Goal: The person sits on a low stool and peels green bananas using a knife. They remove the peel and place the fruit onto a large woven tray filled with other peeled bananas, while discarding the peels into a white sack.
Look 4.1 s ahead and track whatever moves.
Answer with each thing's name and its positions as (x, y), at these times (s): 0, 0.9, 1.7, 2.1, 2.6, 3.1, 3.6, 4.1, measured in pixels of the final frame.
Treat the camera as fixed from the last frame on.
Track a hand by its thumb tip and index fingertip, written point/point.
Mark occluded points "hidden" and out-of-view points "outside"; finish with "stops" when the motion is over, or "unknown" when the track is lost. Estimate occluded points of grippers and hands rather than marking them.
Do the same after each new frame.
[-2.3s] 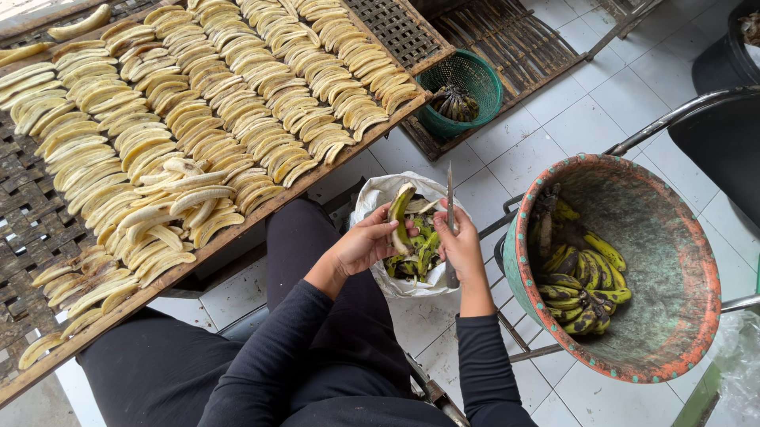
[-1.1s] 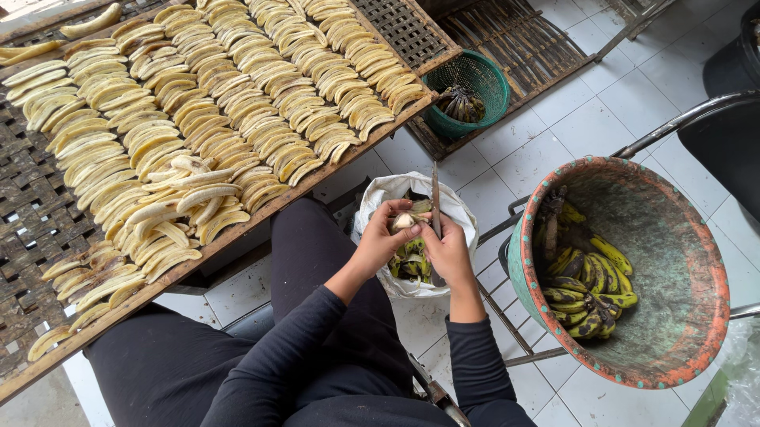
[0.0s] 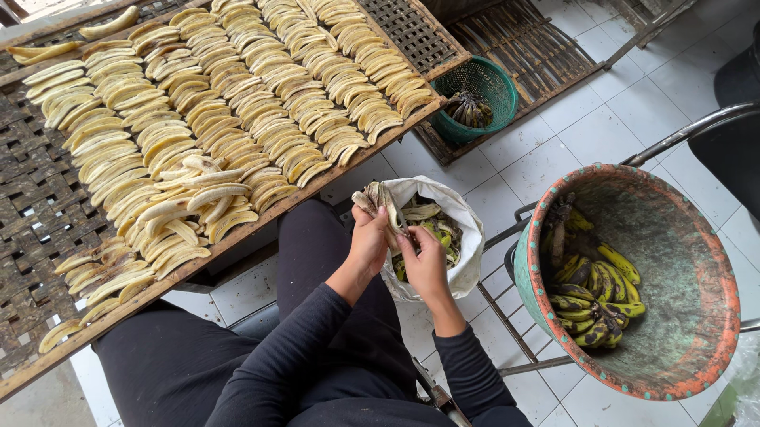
kitchen knife: hidden (464, 214) (450, 228) (444, 234) (456, 227) (382, 221) (361, 239) (355, 240)
small banana: (378, 213) (397, 232) (400, 220) (403, 234) (423, 226) (368, 224) (344, 203) (328, 204)
banana peel: (387, 208) (431, 207) (420, 219) (426, 214) stops
left hand: (383, 206)/(375, 198) (399, 213)/(410, 208) (411, 220)/(413, 219) (387, 205)/(417, 209) (407, 234)/(410, 221) (347, 204)/(362, 202) (322, 178)/(326, 156) (298, 183)/(291, 153)
right hand: (397, 236)/(403, 231) (455, 215)/(458, 213) (416, 232)/(418, 228) (425, 229)/(427, 219) (431, 227)/(432, 226) (382, 251)/(387, 224) (375, 260)/(365, 230) (370, 270)/(362, 233)

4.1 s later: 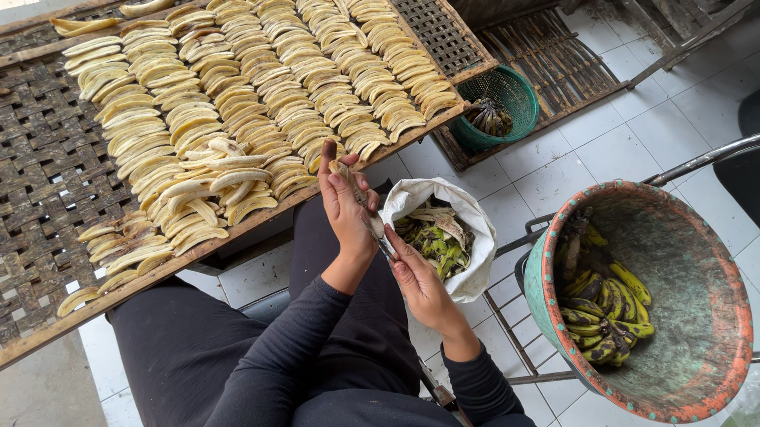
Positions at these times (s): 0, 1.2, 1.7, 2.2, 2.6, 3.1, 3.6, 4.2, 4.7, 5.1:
kitchen knife: (380, 235) hidden (212, 235) (172, 216) (153, 152) (117, 149) (121, 168) (99, 156) (123, 144) (117, 155)
small banana: (357, 197) (380, 225) (248, 243) (174, 232) (140, 191) (107, 177) (94, 187) (76, 181) (107, 171) (108, 181)
left hand: (331, 173)/(325, 143) (359, 188)/(376, 173) (211, 225)/(218, 204) (130, 226)/(144, 205) (122, 186)/(124, 175) (103, 179)/(101, 170) (101, 192)/(79, 183) (38, 175)/(42, 164) (96, 168)/(88, 165) (94, 181)/(92, 172)
right hand: (393, 265)/(387, 228) (388, 248)/(385, 211) (252, 256)/(227, 223) (177, 219)/(123, 198) (145, 159)/(93, 139) (88, 151)/(103, 163) (145, 178)/(144, 175) (76, 166)/(88, 170) (132, 162)/(139, 159) (142, 168)/(146, 165)

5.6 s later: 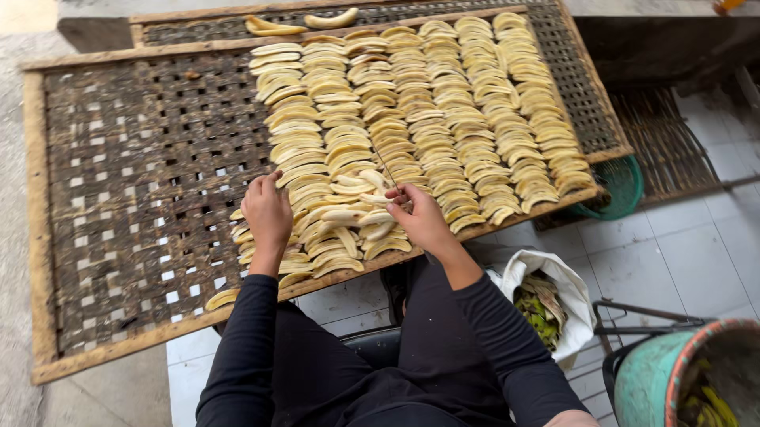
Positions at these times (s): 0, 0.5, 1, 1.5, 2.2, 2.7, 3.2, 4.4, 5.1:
kitchen knife: (391, 180) outside (745, 396) (736, 380) (648, 378) (658, 348) (677, 349) (617, 345) (621, 327)
small banana: hidden hidden hidden (693, 386) (629, 346) (636, 335) (655, 343) (573, 282) (577, 297)
left hand: (286, 190)/(280, 176) (560, 261)/(565, 246) (551, 336)/(552, 333) (552, 328)/(552, 321) (618, 337)/(631, 364) (630, 343)/(648, 313) (633, 346)/(654, 322) (587, 292)/(575, 263) (595, 307)/(591, 290)
right hand: (388, 204)/(388, 198) outside (714, 394)/(738, 398) (717, 368)/(708, 364) (640, 380)/(660, 364) (657, 368)/(682, 342) (677, 368)/(679, 349) (610, 338)/(610, 320) (623, 344)/(632, 332)

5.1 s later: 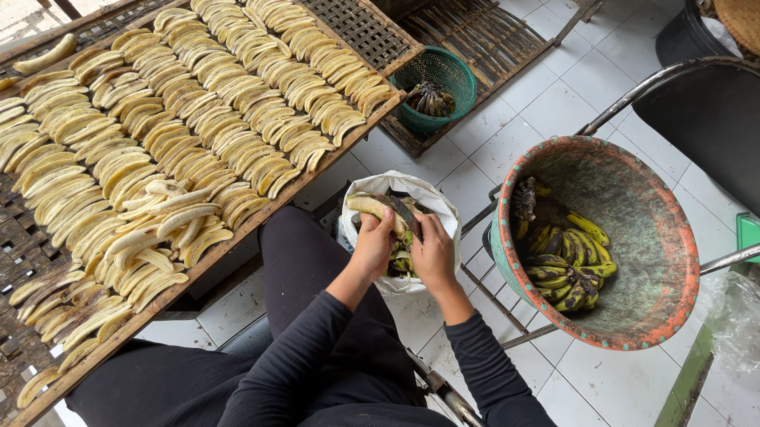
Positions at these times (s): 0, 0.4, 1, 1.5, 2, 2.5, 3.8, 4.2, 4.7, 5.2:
kitchen knife: (406, 216) (474, 196) (423, 223) (449, 203) (447, 217) (366, 246) hidden hidden (499, 183) (550, 212)
small banana: (375, 209) (401, 247) (390, 225) (378, 213) (399, 217) (348, 221) (378, 236) (376, 237) (242, 208) (131, 188)
left hand: (388, 210)/(387, 197) (398, 257)/(421, 237) (394, 212)/(405, 216) (380, 211)/(384, 196) (365, 199)/(386, 197) (320, 194)/(337, 187) (355, 200)/(375, 201) (358, 200)/(387, 190) (233, 186)/(236, 188) (151, 183)/(124, 165)
right hand: (416, 230)/(413, 216) (471, 204)/(472, 205) (408, 227)/(408, 227) (437, 215)/(444, 199) (418, 221)/(425, 217) (380, 267)/(371, 238) (388, 246)/(384, 213) (390, 242)/(386, 209) (497, 206)/(521, 180) (529, 201)/(536, 205)

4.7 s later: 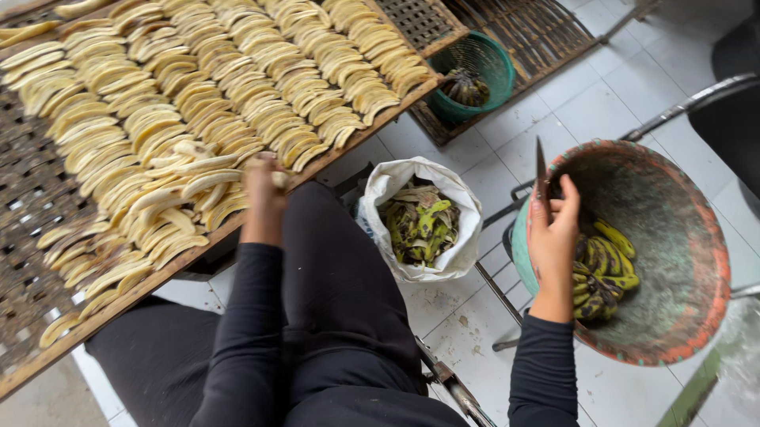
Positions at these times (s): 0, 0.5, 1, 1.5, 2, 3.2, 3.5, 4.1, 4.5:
kitchen knife: (541, 178) (587, 214) (645, 229) (685, 238) (606, 193) (455, 232) (473, 209) (471, 214) (485, 210)
small banana: (273, 177) (170, 146) (166, 162) stops
bunch of green bananas: (565, 212) (564, 215) (593, 218) (628, 251) (590, 211) (578, 229) stops
small banana: hidden hidden hidden (600, 226) (508, 220) (452, 217) (441, 227) (433, 216) (446, 219)
left hand: (266, 154)/(269, 157) (189, 143)/(165, 122) (377, 145)/(374, 122) (615, 227)/(614, 210) (516, 199)/(514, 204) (447, 208)/(456, 217) (443, 227)/(454, 223) (436, 211)/(439, 195) (435, 207)/(448, 206)
right hand: (536, 202)/(566, 177) (566, 200)/(573, 205) (633, 216)/(625, 222) (666, 243)/(653, 235) (595, 207)/(608, 204) (463, 247)/(474, 223) (471, 215)/(470, 206) (464, 206)/(459, 201) (467, 204)/(461, 201)

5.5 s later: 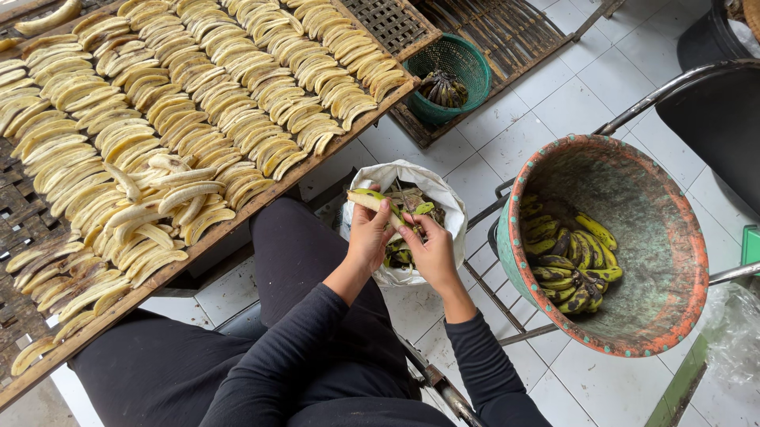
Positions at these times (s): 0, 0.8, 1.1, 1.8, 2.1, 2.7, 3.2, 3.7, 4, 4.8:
kitchen knife: (407, 213) (382, 237) (371, 247) (378, 249) (393, 235) (416, 213) (432, 198) (442, 210) (566, 207) (565, 202)
bunch of green bananas: (537, 225) (537, 225) (537, 225) (537, 225) (537, 225) (537, 225) (537, 225) (537, 225) (537, 225) (542, 211)
small banana: (379, 208) (363, 211) (357, 214) (359, 217) (370, 224) (379, 229) (295, 193) (146, 172) (158, 160) (158, 160)
left hand: (384, 202)/(378, 189) (339, 179)/(367, 181) (332, 182)/(352, 173) (334, 183)/(356, 180) (347, 190)/(369, 187) (360, 198)/(383, 188) (283, 177)/(295, 172) (171, 160)/(123, 181) (231, 157)/(204, 146) (246, 160)/(234, 149)
right hand: (402, 227)/(405, 216) (408, 249)/(402, 219) (381, 264)/(377, 230) (381, 258)/(377, 226) (387, 250)/(380, 221) (393, 235)/(388, 206) (415, 209)/(443, 205) (430, 216)/(444, 192) (545, 215)/(546, 196) (555, 216)/(561, 208)

